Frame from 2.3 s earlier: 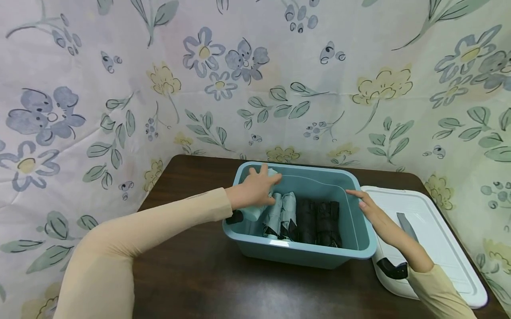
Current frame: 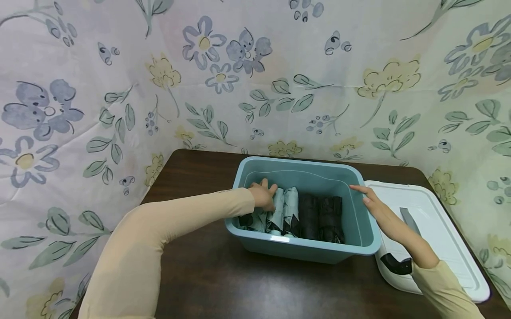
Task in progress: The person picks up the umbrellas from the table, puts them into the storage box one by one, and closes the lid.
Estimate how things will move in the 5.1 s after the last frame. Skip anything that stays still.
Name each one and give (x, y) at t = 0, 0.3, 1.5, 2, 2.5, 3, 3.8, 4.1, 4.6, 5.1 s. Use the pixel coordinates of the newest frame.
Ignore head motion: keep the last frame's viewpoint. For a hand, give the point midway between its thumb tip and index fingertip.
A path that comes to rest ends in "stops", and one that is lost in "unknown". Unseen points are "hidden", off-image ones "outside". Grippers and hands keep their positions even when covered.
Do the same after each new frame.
white box lid with gray handle: (418, 237) (418, 237) (418, 237) (418, 237) (418, 237) (416, 235) (421, 228) (425, 222) (428, 212) (431, 203)
left hand: (275, 199) (276, 197) (264, 194) (249, 183) (245, 189) (244, 189) (242, 186) stops
right hand: (358, 192) (358, 192) (382, 198) (402, 215) (413, 221) (413, 223) (418, 217) (421, 210) (425, 201) (428, 190)

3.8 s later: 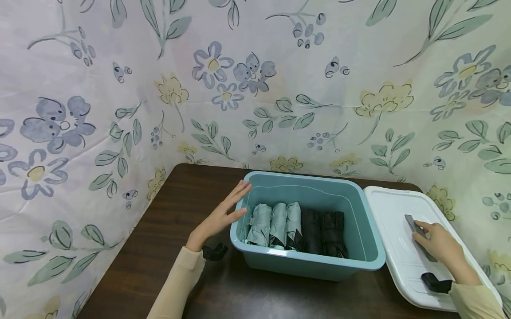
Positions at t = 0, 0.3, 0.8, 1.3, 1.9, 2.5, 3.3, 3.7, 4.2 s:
white box lid with gray handle: (422, 240) (425, 234) (428, 224) (430, 215) (420, 215) (402, 212) (376, 212) (364, 212) (351, 212)
right hand: (418, 230) (420, 223) (423, 214) (425, 203) (414, 206) (397, 205) (369, 207) (356, 209) (342, 209)

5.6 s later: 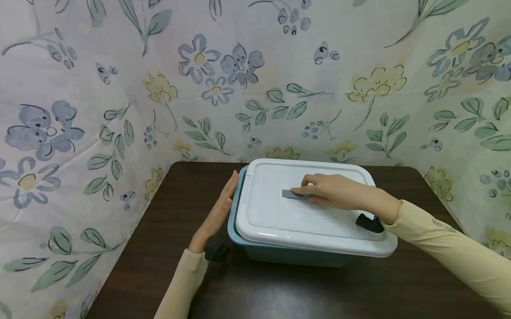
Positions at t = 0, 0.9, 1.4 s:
white box lid with gray handle: (311, 199) (301, 201) (300, 201)
left hand: (233, 186) (240, 194) (238, 193)
right hand: (301, 199) (296, 198) (340, 192)

